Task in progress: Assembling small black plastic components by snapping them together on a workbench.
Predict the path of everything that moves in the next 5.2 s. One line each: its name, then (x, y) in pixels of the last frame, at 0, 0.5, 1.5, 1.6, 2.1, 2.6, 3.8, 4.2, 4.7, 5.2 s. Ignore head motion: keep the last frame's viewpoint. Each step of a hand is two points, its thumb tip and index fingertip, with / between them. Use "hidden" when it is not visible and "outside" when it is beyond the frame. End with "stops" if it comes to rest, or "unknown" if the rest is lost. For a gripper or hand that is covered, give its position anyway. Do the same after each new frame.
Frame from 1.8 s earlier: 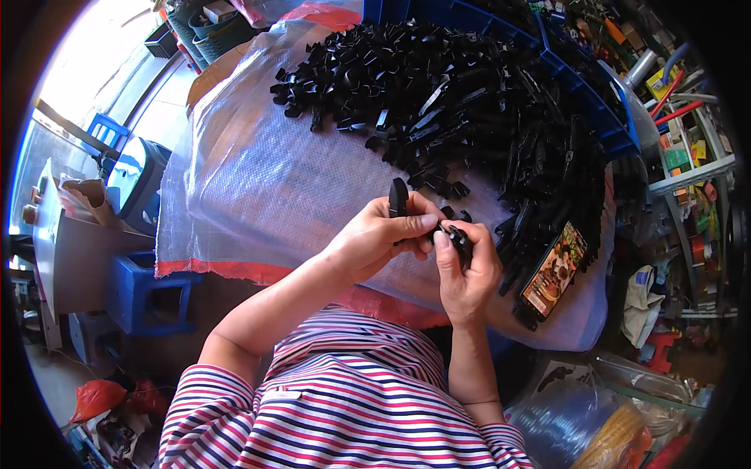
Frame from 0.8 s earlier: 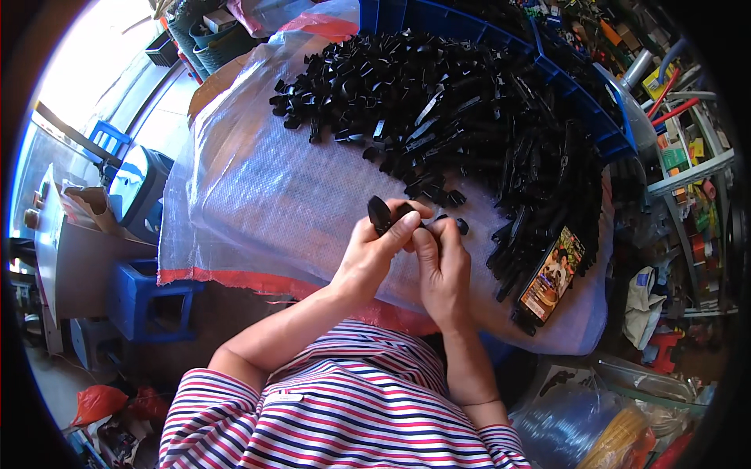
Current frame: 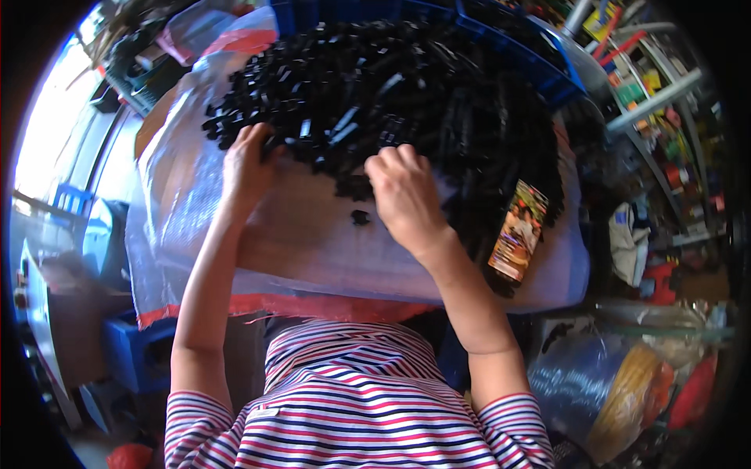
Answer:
bunch of assembled black plastic clips: (265, 148) (235, 143) (231, 145) (229, 145) (234, 147) (246, 152) (258, 158) stops
long black plastic clip body: hidden (393, 179) (393, 179) (393, 179) (393, 179) hidden (388, 179) (385, 181) (380, 184) (378, 186)
left hand: (278, 147)/(270, 132) (261, 140)/(260, 133) (258, 144)/(259, 133) (258, 143)/(259, 132) (260, 147)/(263, 136) (267, 156)/(271, 147) (273, 160)/(274, 151) stops
right hand: (376, 174)/(373, 172) (462, 231)/(466, 224) (545, 281)/(523, 279) (549, 281)/(528, 278) (480, 237)/(483, 224) (384, 191)/(379, 171) (374, 184)/(386, 162) (370, 187)/(379, 164) (368, 190)/(376, 169) (366, 194)/(373, 172)

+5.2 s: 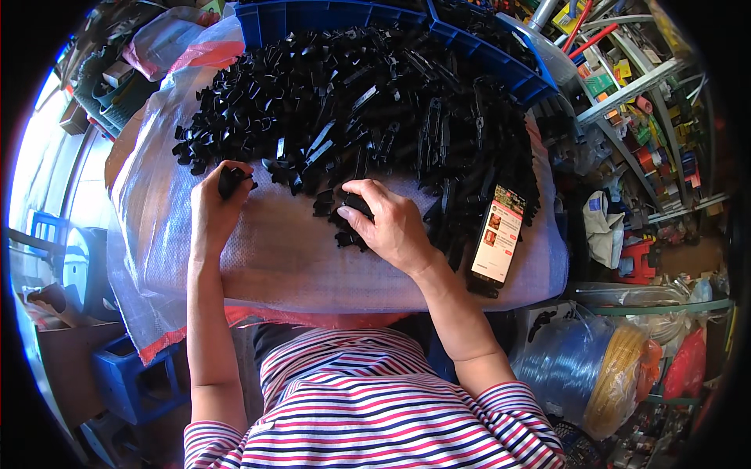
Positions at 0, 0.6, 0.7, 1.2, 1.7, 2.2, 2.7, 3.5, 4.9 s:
long black plastic clip body: (356, 202) (360, 197) (359, 197) (386, 191) (528, 242) (545, 265) (539, 271) (521, 282) (521, 278)
right hand: (344, 211)/(349, 187) (346, 202)/(356, 182) (347, 202)/(357, 182) (369, 200)/(383, 176) (524, 253)/(537, 249) (540, 265)/(543, 261) (534, 271)/(535, 268) (517, 280)/(514, 287) (516, 275)/(514, 283)

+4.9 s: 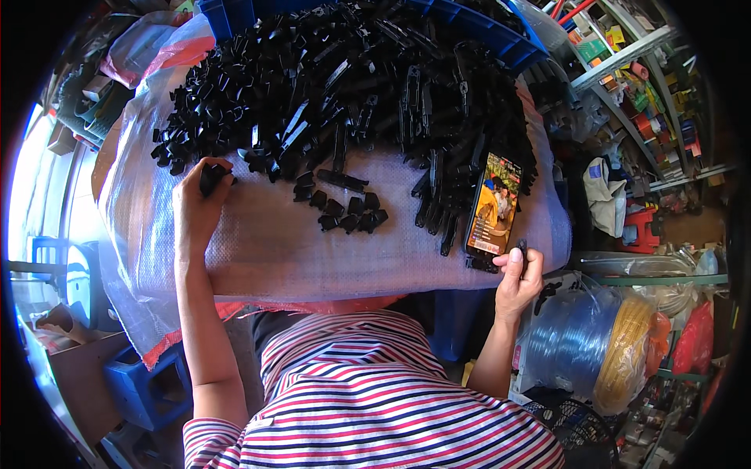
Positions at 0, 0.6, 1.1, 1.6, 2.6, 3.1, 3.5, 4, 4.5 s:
long black plastic clip body: (522, 251) (519, 250) (518, 250) (519, 250) (519, 250) (522, 251) (520, 250) (523, 241) (502, 205)
right hand: (516, 249)/(515, 256) (513, 250)/(511, 254) (511, 251)/(510, 250) (512, 251)/(511, 252) (513, 251)/(513, 255) (514, 251)/(514, 255) (514, 250)/(513, 254) (514, 239)/(516, 240) (492, 202)/(483, 207)

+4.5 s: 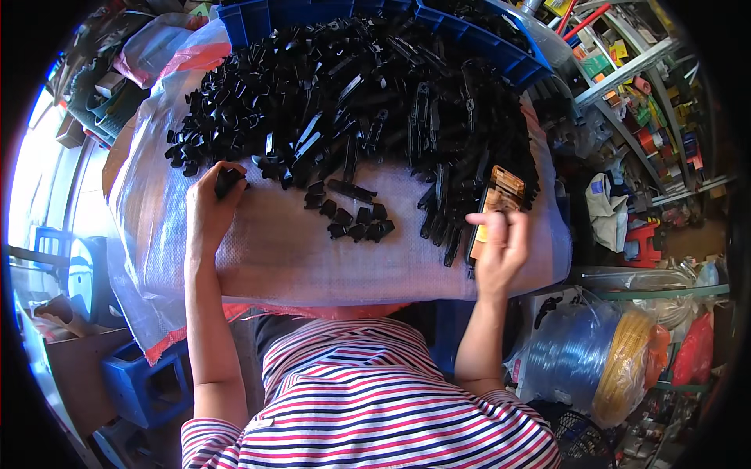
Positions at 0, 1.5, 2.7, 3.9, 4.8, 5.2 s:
bunch of assembled black plastic clips: (227, 181) (223, 181) (224, 182) (224, 181) (230, 179) (292, 226)
long black plastic clip body: (505, 218) (418, 243) (367, 251) hidden (378, 250) (378, 231)
left hand: (237, 183)/(237, 174) (237, 180)/(235, 171) (236, 182)/(237, 173) (236, 183)/(237, 172) (241, 183)/(238, 171) (327, 234)/(320, 222)
right hand: (495, 215)/(486, 220) (407, 249)/(418, 241) (353, 259)/(367, 246) unknown

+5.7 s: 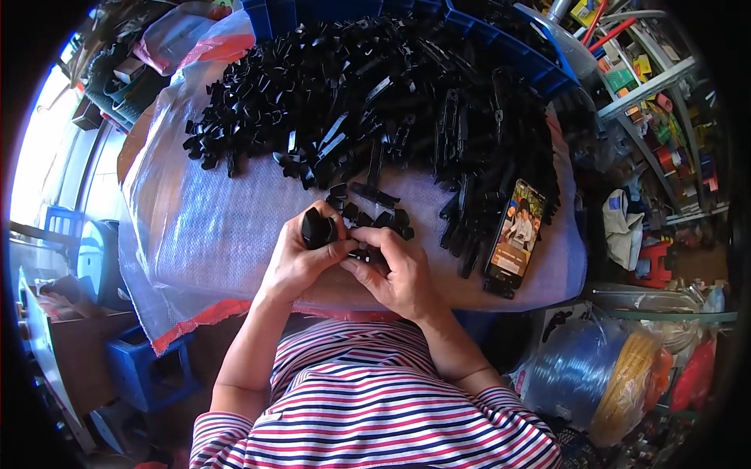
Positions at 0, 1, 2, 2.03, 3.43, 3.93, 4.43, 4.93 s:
bunch of assembled black plastic clips: (317, 227) (309, 216) (306, 228) (307, 228) (403, 203) hidden hidden hidden
long black plastic clip body: (367, 253) (390, 235) (380, 249) (380, 249) hidden hidden hidden hidden
left hand: (353, 247)/(337, 239) (340, 216)/(342, 212) (347, 228)/(340, 226) (347, 228)/(340, 226) (387, 236)/(390, 193) (411, 264)/(420, 223) (251, 101)/(235, 78) (212, 134)/(219, 117)
right hand: (346, 261)/(356, 232) (372, 248)/(378, 219) (379, 253)/(377, 243) unknown

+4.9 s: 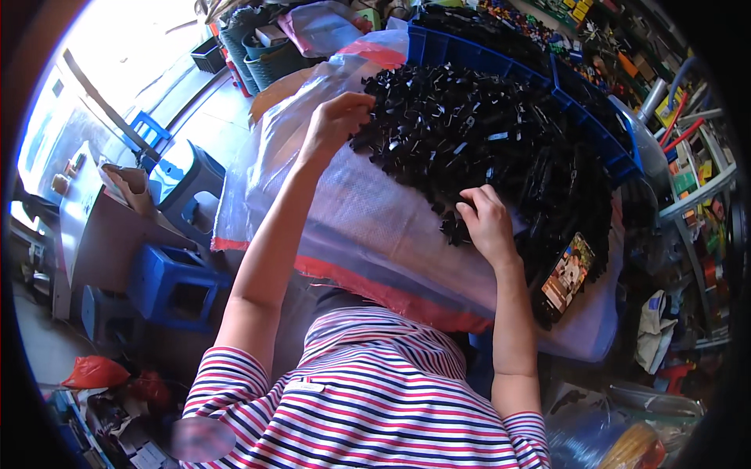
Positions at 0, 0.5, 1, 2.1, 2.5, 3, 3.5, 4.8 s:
long black plastic clip body: (463, 203) (460, 210) (474, 198) (469, 217) (459, 222) (436, 207) (323, 132) (416, 195)
small black plastic cap: hidden hidden hidden (438, 198) (445, 216) hidden hidden hidden
long black plastic clip body: hidden hidden hidden hidden hidden hidden (462, 198) (462, 230)
left hand: (362, 111)/(370, 103) (366, 135)/(367, 126) (367, 138)/(370, 128) (432, 188)/(439, 185) (442, 204)/(446, 208) (436, 208)/(442, 209) (339, 134)/(341, 127) (448, 206)/(452, 207)
right hand: (462, 204)/(464, 194) (465, 221)/(470, 211) (475, 207)/(477, 198) (471, 237)/(469, 227) (468, 241)/(463, 238) (445, 222)/(438, 232) (469, 206)/(470, 193) (470, 241)/(471, 237)

